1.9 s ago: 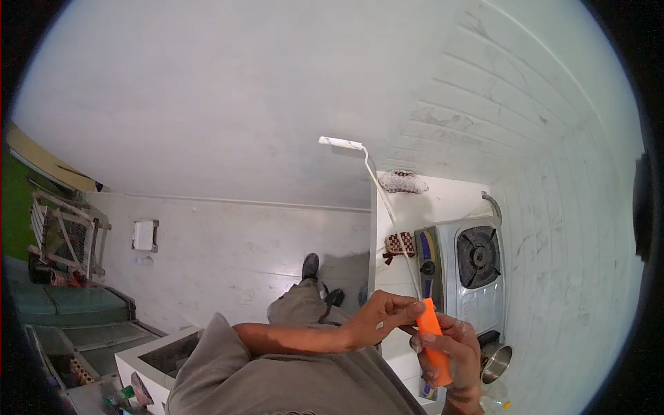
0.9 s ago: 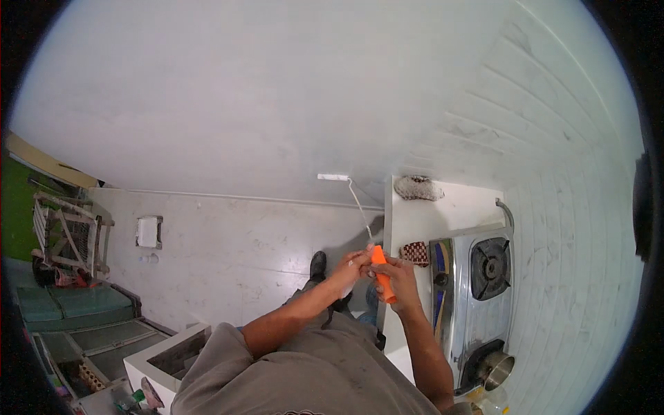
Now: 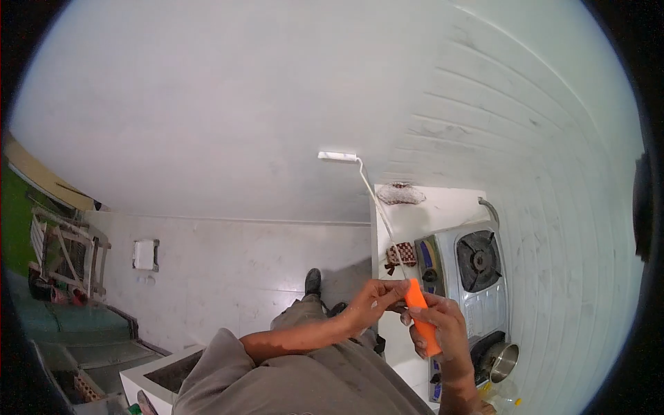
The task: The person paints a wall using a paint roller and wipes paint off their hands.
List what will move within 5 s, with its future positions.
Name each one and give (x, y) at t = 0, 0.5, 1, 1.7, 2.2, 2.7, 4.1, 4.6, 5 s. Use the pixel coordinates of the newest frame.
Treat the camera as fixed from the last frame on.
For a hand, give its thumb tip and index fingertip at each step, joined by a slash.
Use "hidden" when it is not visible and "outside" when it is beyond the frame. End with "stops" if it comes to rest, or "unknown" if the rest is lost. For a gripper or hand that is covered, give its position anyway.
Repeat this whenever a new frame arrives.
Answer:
paint roller with orange handle: (395, 244) (426, 252) (396, 230) (379, 229) (394, 266) (393, 294) (400, 218) (409, 194) (422, 193)
left hand: (406, 282)/(419, 293) (434, 292)/(444, 303) (400, 252)/(409, 265) (380, 240)/(387, 256) (406, 313)/(413, 322) (410, 319)/(429, 324) (376, 259)/(379, 238) (394, 238)/(396, 215) (411, 238)/(411, 210)
right hand: (417, 309)/(408, 304) (444, 323)/(431, 314) (409, 269)/(406, 270) (385, 253)/(383, 254) (411, 335)/(412, 322) (434, 368)/(444, 340) (372, 323)/(386, 292) (402, 314)/(408, 272) (455, 282)/(430, 276)

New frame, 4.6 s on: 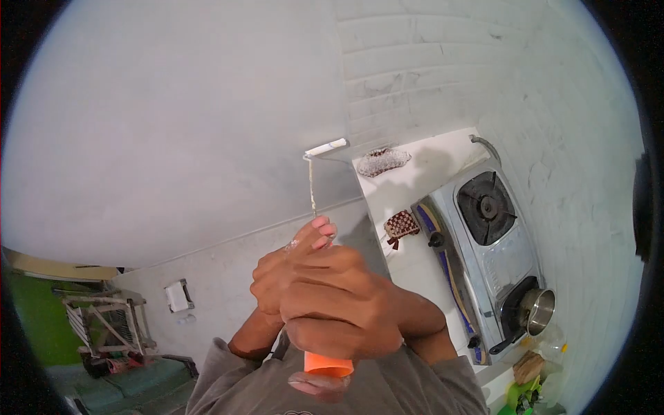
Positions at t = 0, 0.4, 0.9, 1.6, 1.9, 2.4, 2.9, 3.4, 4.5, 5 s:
paint roller with orange handle: (314, 211) (319, 211) (319, 201) (323, 214) (322, 190) (319, 184) (323, 189) (330, 181) stops
left hand: (328, 257)/(321, 231) (344, 254)/(330, 223) (333, 238)/(328, 218) (348, 261)/(337, 231) (343, 225)/(333, 202) (338, 220)/(330, 200) (344, 225)/(333, 203) (358, 217)/(348, 199) (353, 214)/(345, 199) (353, 209)/(344, 196)
right hand: (316, 362)/(303, 325) (354, 341)/(330, 328) (349, 326)/(316, 293) (358, 333)/(331, 325) (320, 279)/(320, 264) (309, 272)/(317, 259) (361, 285)/(323, 275) (337, 256)/(340, 238) (340, 244)/(344, 236) (339, 229)/(341, 225)

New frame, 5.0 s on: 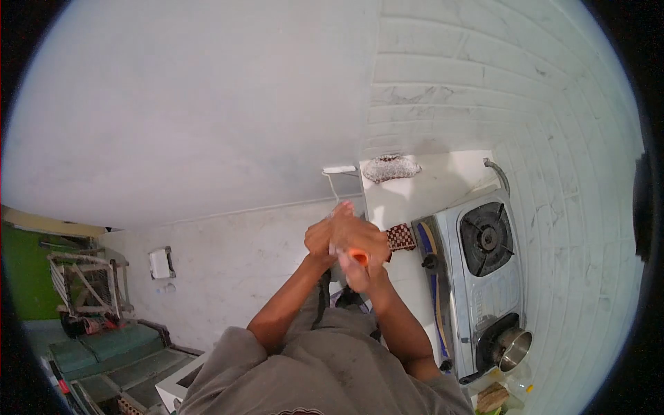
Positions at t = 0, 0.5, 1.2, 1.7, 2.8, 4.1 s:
paint roller with orange handle: (337, 198) (335, 214) (350, 270) (361, 249) (355, 235) (379, 299)
left hand: (356, 229)/(348, 212) (350, 247)/(348, 231) (365, 315)/(377, 300) (363, 289)/(367, 287) (358, 268)/(359, 268) (395, 367)/(396, 346)
right hand: (340, 258)/(342, 252) (339, 266)/(339, 264) (369, 324)/(373, 317) (364, 297)/(360, 299) (358, 275)/(353, 279) (402, 378)/(394, 363)

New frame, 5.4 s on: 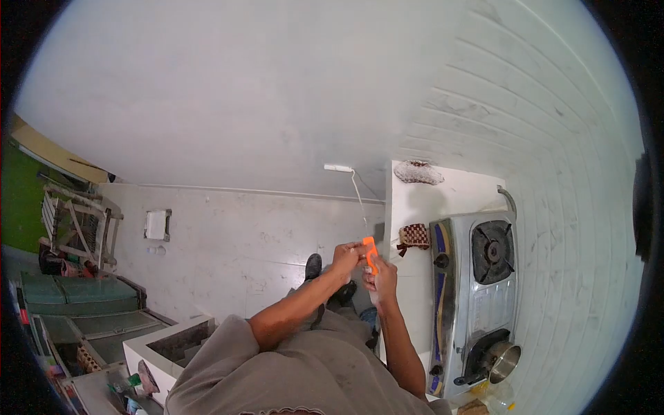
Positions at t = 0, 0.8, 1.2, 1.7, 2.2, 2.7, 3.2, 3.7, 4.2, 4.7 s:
paint roller with orange handle: (363, 213) (380, 235) (407, 238) (391, 225) (375, 217) (335, 252) (227, 237) (170, 231) (144, 216) (148, 218)
left hand: (368, 246)/(369, 246) (386, 286)/(388, 284) (411, 300)/(410, 294) (398, 267)/(399, 266) (382, 245)/(382, 247) (310, 270)/(312, 265) (209, 263)/(212, 257) (157, 281)/(160, 279) (127, 257)/(131, 258) (132, 248)/(131, 250)
right hand: (374, 255)/(369, 261) (392, 302)/(383, 301) (417, 320)/(407, 312) (404, 281)/(396, 279) (386, 253)/(381, 259) (343, 283)/(343, 288) (248, 263)/(255, 267) (190, 242)/(197, 241) (153, 219)/(157, 215) (155, 219)/(157, 216)

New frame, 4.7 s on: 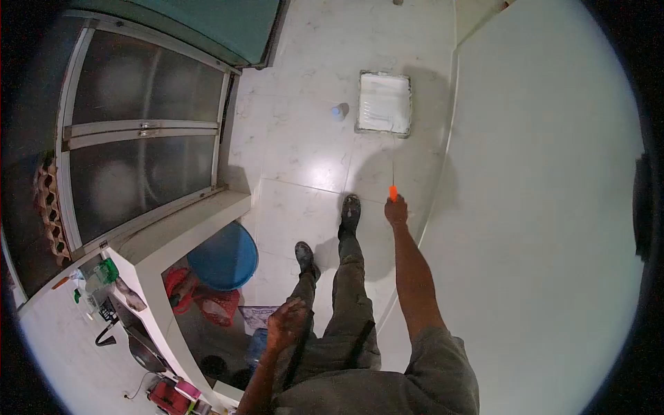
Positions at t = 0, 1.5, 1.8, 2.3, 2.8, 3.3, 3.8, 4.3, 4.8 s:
paint roller with orange handle: (393, 161) (392, 167) (391, 195) (391, 183) (388, 196) (385, 200) (383, 198) (391, 205) (389, 199)
left hand: (301, 315)/(298, 300) (308, 302)/(307, 289) (316, 300)/(315, 287) (322, 301)/(322, 289) (317, 300)/(319, 287) (318, 294)/(319, 284) (317, 293)/(317, 281) (315, 293)/(318, 282) (309, 297)/(316, 283)
right hand: (386, 198)/(393, 196) (387, 201)/(393, 201) (387, 228)/(393, 225) (387, 221)/(393, 219) (384, 228)/(388, 229) (381, 233)/(388, 233) (379, 232)/(385, 233) (389, 238)/(394, 240) (385, 232)/(390, 234)

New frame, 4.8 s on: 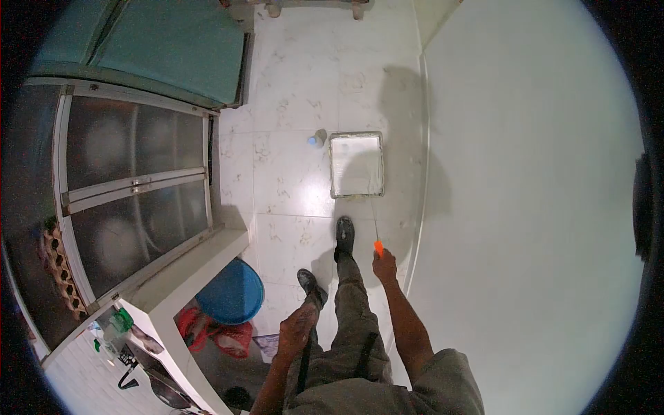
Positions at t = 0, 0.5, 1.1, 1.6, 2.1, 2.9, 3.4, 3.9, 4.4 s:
paint roller with orange handle: (375, 220) (368, 208) (375, 202) (372, 315) outside outside outside outside outside
left hand: (309, 325)/(313, 312) (308, 323)/(307, 314) (318, 331)/(317, 327) (314, 367)/(314, 359) outside outside outside outside outside
right hand: (375, 252)/(381, 253) (368, 244)/(374, 245) (374, 244)/(380, 244) (356, 367)/(366, 356) outside outside outside outside outside

